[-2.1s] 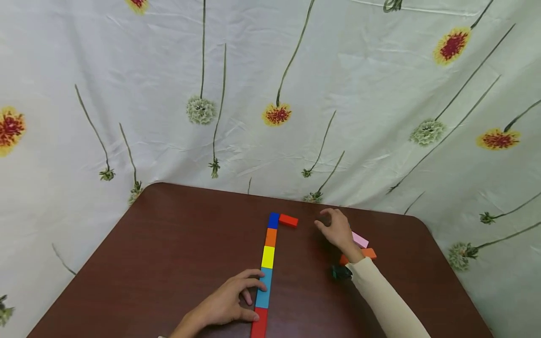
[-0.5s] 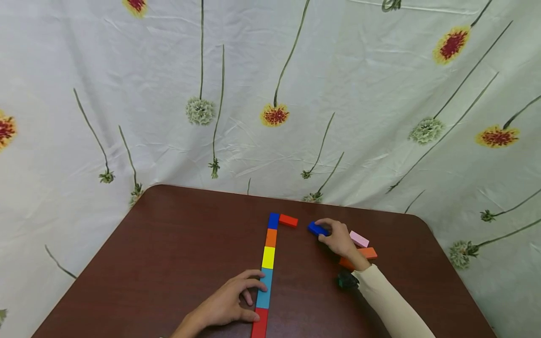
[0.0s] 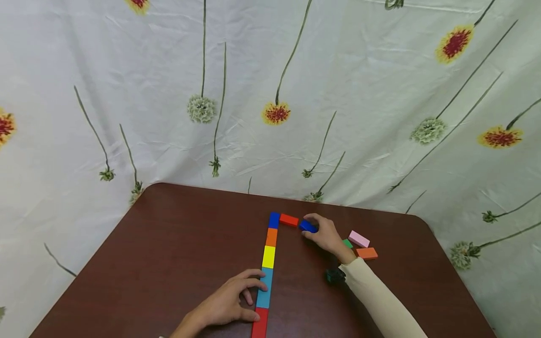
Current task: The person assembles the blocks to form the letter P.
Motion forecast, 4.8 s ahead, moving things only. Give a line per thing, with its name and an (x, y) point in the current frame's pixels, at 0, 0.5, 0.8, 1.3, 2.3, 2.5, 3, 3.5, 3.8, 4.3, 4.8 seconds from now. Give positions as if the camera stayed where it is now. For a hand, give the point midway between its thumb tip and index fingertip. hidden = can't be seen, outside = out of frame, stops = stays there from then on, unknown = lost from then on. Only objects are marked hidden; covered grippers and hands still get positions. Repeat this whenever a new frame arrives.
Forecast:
pink rectangular block: (359, 238) (359, 238) (359, 238) (359, 238) (359, 238) (359, 238) (358, 238) (355, 232) (350, 231) (335, 237) (325, 241)
right hand: (292, 225) (286, 222) (285, 222) (285, 221) (316, 220) (331, 225) (342, 235) (340, 228) (335, 227) (320, 233) (310, 236)

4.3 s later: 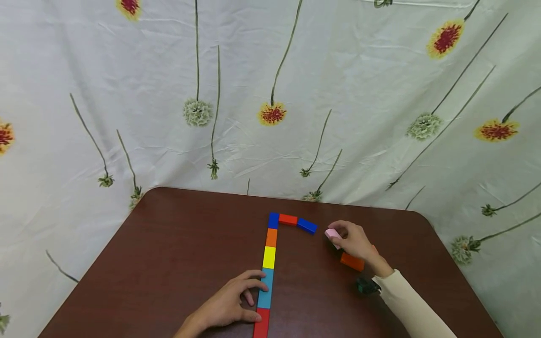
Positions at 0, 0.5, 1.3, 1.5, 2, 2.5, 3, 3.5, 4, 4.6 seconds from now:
pink rectangular block: (333, 236) (323, 239) stops
bright orange rectangular block: (353, 262) (353, 262) (353, 262) (353, 262) (353, 262) (352, 261) (352, 261) (352, 261) (341, 260) (327, 261)
right hand: (319, 232) (309, 235) (310, 242) (310, 242) (309, 241) (308, 240) (325, 249) (340, 261) (331, 261) (315, 261)

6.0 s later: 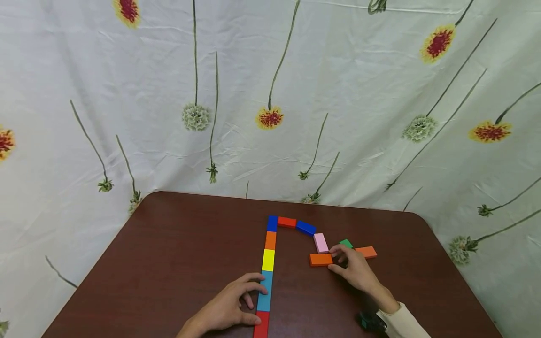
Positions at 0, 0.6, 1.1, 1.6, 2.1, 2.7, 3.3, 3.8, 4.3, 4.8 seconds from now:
salmon-orange rectangular block: (366, 253) (366, 253) (366, 253) (366, 253) (365, 253) (367, 255) (366, 259) (360, 251) (332, 250) (303, 253)
right hand: (317, 259) (317, 259) (321, 256) (341, 251) (351, 251) (356, 257) (356, 260) (349, 253) (322, 253) (294, 255)

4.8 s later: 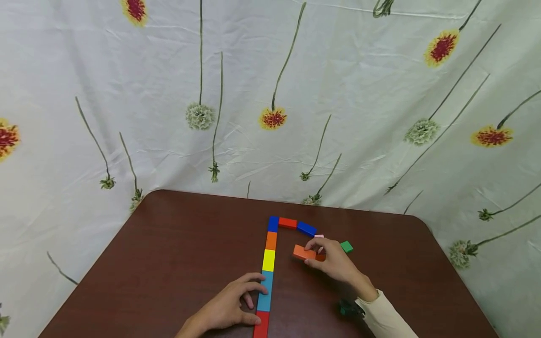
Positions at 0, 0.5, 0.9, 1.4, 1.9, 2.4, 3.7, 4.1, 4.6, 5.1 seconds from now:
small green block: (347, 247) (347, 247) (347, 247) (347, 247) (347, 247) (347, 247) (345, 248) (344, 250) (339, 243) (315, 241)
right hand: (294, 256) (287, 258) (287, 259) (295, 260) (297, 260) (295, 262) (334, 249) (334, 250) (327, 244) (304, 242)

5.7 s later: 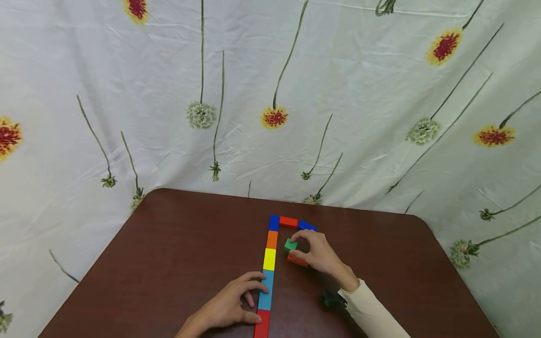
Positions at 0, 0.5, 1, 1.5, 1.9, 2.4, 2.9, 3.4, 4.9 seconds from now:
small green block: (291, 245) (283, 249) (283, 253) stops
right hand: (280, 247) (271, 251) (272, 254) (275, 254) (276, 256) (285, 255) (302, 262) (299, 263) unknown

